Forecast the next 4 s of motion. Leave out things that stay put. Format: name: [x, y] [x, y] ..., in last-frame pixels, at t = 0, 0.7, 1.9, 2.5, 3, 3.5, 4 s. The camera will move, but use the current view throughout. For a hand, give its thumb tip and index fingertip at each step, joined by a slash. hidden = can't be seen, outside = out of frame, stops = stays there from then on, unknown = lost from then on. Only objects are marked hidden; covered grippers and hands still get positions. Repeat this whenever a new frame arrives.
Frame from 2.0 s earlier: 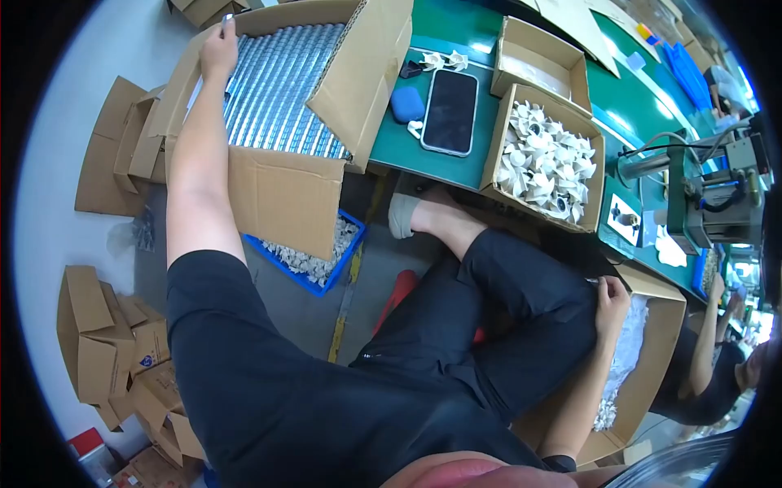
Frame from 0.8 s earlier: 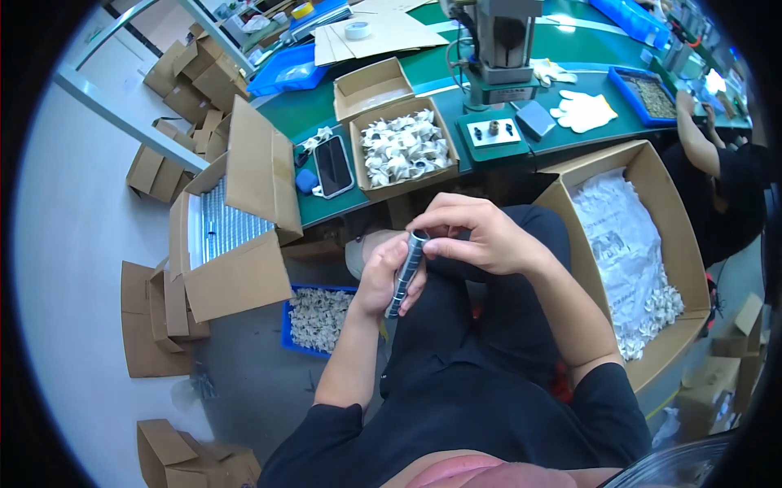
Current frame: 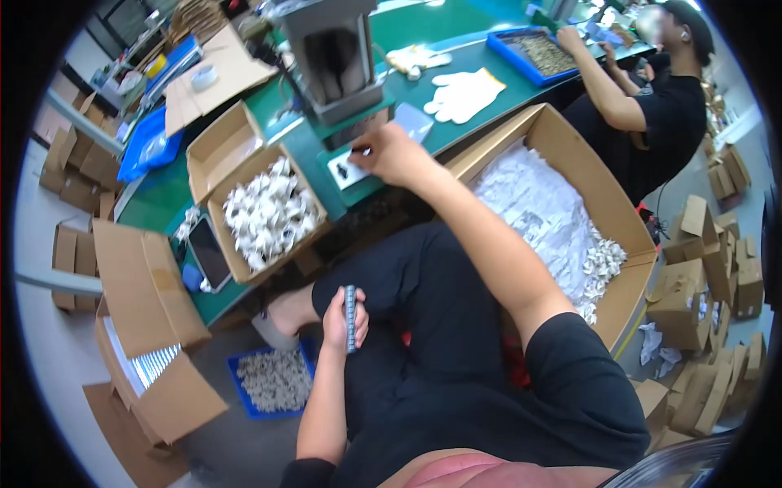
stack of shiny metal rings: [351, 318] [305, 278] [308, 277] [305, 275] [307, 284] [313, 272] [307, 262]
white plastic impeller: hidden hidden hidden [544, 204] [350, 144] [342, 143] [334, 140]
left hand: [338, 287]/[361, 297] [293, 250]/[313, 253] [295, 245]/[317, 253] [291, 249]/[311, 258] [290, 257]/[311, 257] [297, 244]/[318, 262] [282, 227]/[299, 227]
right hand: [351, 159]/[355, 146] [565, 246]/[573, 235] [595, 264]/[596, 260] [546, 208]/[549, 194] [354, 153]/[353, 139] [359, 163]/[350, 148] [354, 166]/[347, 151]

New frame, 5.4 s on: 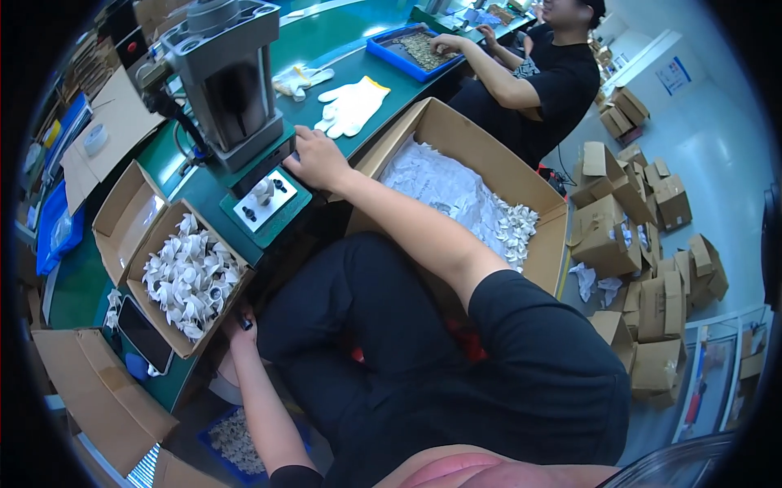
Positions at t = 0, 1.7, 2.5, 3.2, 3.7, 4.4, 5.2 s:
stack of shiny metal rings: [244, 322] [249, 327] [267, 331] [262, 322] [264, 324] [261, 330] [252, 327]
white plastic impeller: [262, 192] [197, 244] hidden hidden hidden hidden hidden
small metal ring: hidden hidden [277, 179] [261, 189] [257, 189] [259, 197] [259, 197]
left hand: [220, 296]/[232, 291] [224, 304]/[242, 303] [247, 298]/[269, 300] [238, 298]/[259, 295] [243, 299]/[265, 298] [247, 305]/[268, 301] [229, 302]/[248, 296]
right hand: [284, 157]/[288, 142] [217, 262]/[207, 240] [281, 183]/[284, 173] [254, 203]/[254, 183] [259, 205]/[254, 188] [637, 342]/[639, 286] [511, 229]/[509, 219]

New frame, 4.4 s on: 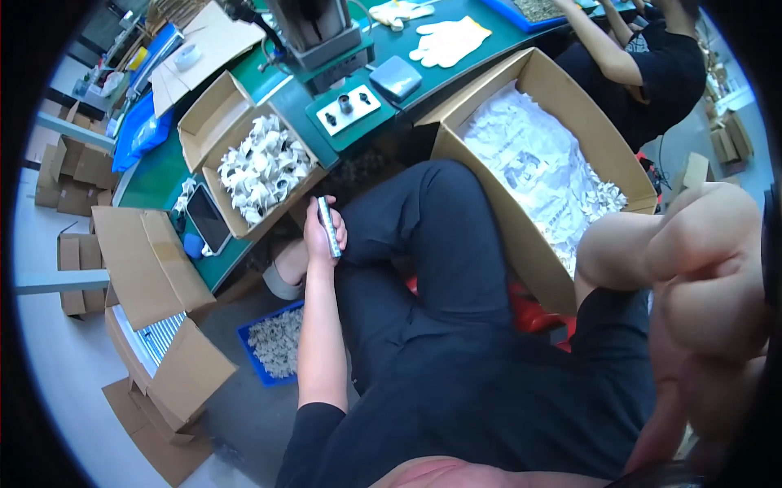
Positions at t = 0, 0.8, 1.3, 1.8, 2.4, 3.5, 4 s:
white plastic impeller: hidden hidden hidden [414, 67] [357, 92] [348, 99] [366, 84]
left hand: [322, 200]/[344, 201] [306, 196]/[327, 194] [306, 204]/[329, 199] [308, 199]/[331, 195] [301, 206]/[323, 200] [301, 208]/[322, 200] [315, 204]/[339, 200]
right hand: [684, 346]/[706, 251] [604, 210]/[605, 199] [605, 210]/[610, 200] [415, 74]/[422, 57] [355, 100]/[348, 88] [360, 82]/[356, 72] [356, 99]/[361, 79]

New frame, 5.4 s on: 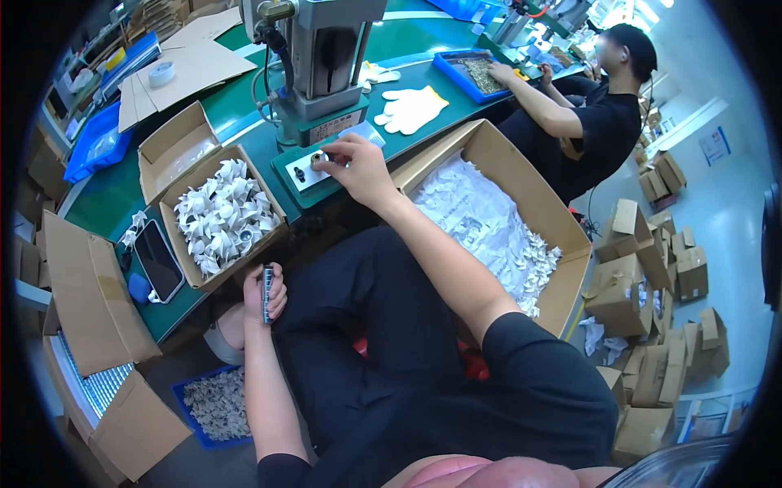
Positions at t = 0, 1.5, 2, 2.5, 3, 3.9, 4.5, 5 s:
stack of shiny metal rings: [268, 294] [264, 289] [256, 293] [274, 279] [266, 285] [271, 296] [321, 336] [360, 392]
white plastic impeller: hidden [414, 145] [329, 142] [323, 156] [318, 156] [313, 166] hidden hidden
left hand: [254, 262]/[273, 267] [242, 261]/[260, 256] [229, 269]/[250, 267] [246, 253]/[270, 256] [246, 258]/[266, 255] [247, 271]/[270, 277] [300, 298]/[326, 309] [340, 352]/[365, 367]
right hand: [318, 166]/[324, 151] [419, 137]/[421, 144] [333, 151]/[334, 141] [328, 159]/[319, 151] [341, 110]/[339, 106] [300, 176]/[312, 151] [328, 326]/[317, 311] [323, 164]/[336, 152]

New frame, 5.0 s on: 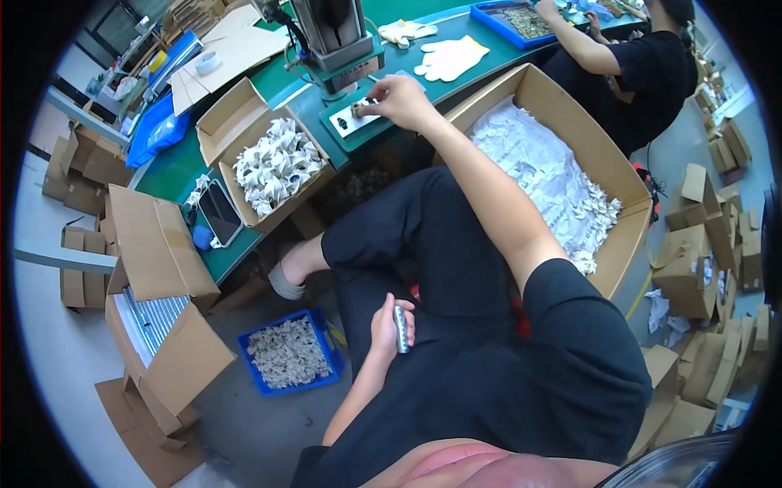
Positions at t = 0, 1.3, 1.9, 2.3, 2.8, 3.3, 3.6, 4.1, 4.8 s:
stack of shiny metal rings: [401, 329] [410, 319] [416, 321] [410, 317] [415, 313] [406, 328] [410, 310] [370, 285] [387, 274]
white plastic impeller: hidden hidden [375, 83] [372, 95] [375, 102] [368, 98] [367, 101] hidden hidden
left hand: [386, 287]/[409, 304] [423, 289]/[426, 306] [424, 289]/[431, 306] [418, 286]/[425, 302] [423, 284]/[432, 299] [403, 301]/[426, 305] [408, 283]/[428, 292] [362, 272]/[388, 279] [387, 257]/[411, 268]
right hand: [366, 107]/[377, 96] [573, 201]/[579, 202] [366, 92]/[371, 82] [366, 99]/[359, 88] [394, 57]/[388, 56] [369, 102]/[369, 91] [358, 109]/[364, 92] [318, 216]/[306, 199] [366, 107]/[369, 95]

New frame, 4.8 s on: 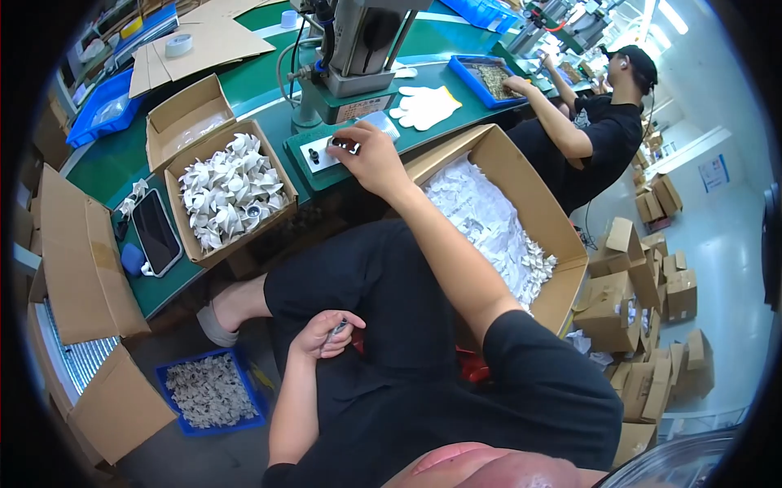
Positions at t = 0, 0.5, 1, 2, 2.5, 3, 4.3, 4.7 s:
white plastic impeller: hidden hidden hidden hidden [543, 264] [360, 132] [342, 147] [350, 130]
left hand: [336, 313]/[360, 325] [349, 316]/[365, 332] [364, 312]/[372, 330] [365, 312]/[373, 330] unknown
right hand: [336, 150]/[340, 138] [368, 121]/[365, 119] [535, 282]/[541, 272] [529, 302]/[530, 299] [537, 269]/[539, 267] [363, 136]/[363, 124] [346, 102]/[350, 82] [341, 150]/[341, 130]

